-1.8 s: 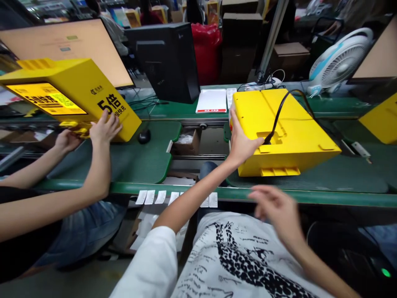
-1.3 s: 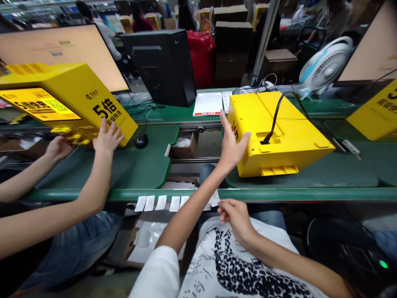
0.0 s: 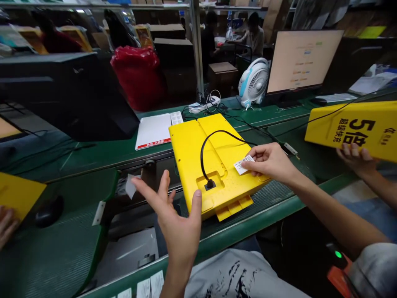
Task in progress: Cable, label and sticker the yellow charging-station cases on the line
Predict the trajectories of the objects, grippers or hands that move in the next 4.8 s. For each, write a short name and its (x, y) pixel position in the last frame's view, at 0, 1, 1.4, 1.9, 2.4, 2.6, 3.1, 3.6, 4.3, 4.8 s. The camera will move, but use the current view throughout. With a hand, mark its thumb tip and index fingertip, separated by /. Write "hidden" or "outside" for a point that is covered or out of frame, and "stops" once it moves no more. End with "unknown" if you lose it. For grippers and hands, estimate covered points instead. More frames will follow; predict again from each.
yellow charging-station case: (214, 164) (211, 160) (211, 160) (212, 161) (212, 160) (211, 161) (213, 161) (217, 162) (221, 140) (232, 157)
left hand: (198, 191)/(131, 182) (205, 189)/(149, 174) (204, 189)/(151, 174) (203, 189)/(153, 176) (203, 190)/(155, 175) (203, 189)/(155, 174) (203, 189)/(155, 173) (197, 187)/(151, 171) unknown
right hand: (238, 169)/(247, 164) (239, 169)/(245, 166) (239, 169)/(246, 166) (240, 169)/(246, 167) (240, 169)/(245, 168) (241, 169)/(246, 169) (245, 170)/(259, 167) (235, 162)/(240, 160) (235, 89)/(237, 109) unknown

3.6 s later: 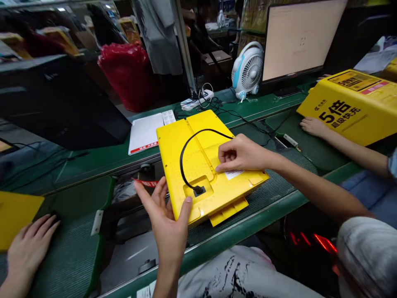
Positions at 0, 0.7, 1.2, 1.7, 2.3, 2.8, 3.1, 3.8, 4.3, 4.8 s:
yellow charging-station case: (208, 166) (208, 143) (223, 160) (235, 173) (231, 179) stops
red sticker strip with white text: (146, 183) hidden hidden (168, 154) (165, 167) (193, 129) (208, 132) (216, 156) stops
right hand: (224, 166)/(231, 163) (214, 86)/(221, 108) unknown

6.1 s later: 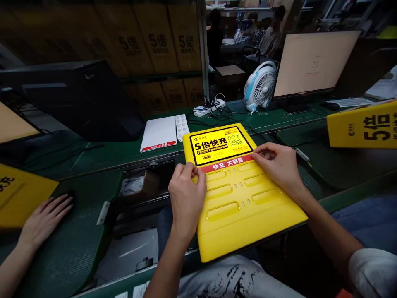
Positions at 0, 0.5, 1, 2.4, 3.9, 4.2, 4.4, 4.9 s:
yellow charging-station case: (236, 185) (236, 185) (236, 185) (235, 187) (265, 158) stops
white sticker backing sheet: (159, 132) (159, 132) (159, 132) (159, 132) (159, 132) (158, 135) (157, 134) (111, 129)
left hand: (197, 171)/(199, 178) (197, 170)/(198, 177) (197, 170)/(198, 177) (189, 183)/(189, 175) (206, 207)/(206, 187) (165, 150)/(163, 144) (162, 148)/(159, 145) (42, 137)/(47, 125)
right hand: (254, 155)/(254, 154) (254, 154)/(254, 154) (255, 155)/(255, 154) (266, 169)/(258, 155) unknown

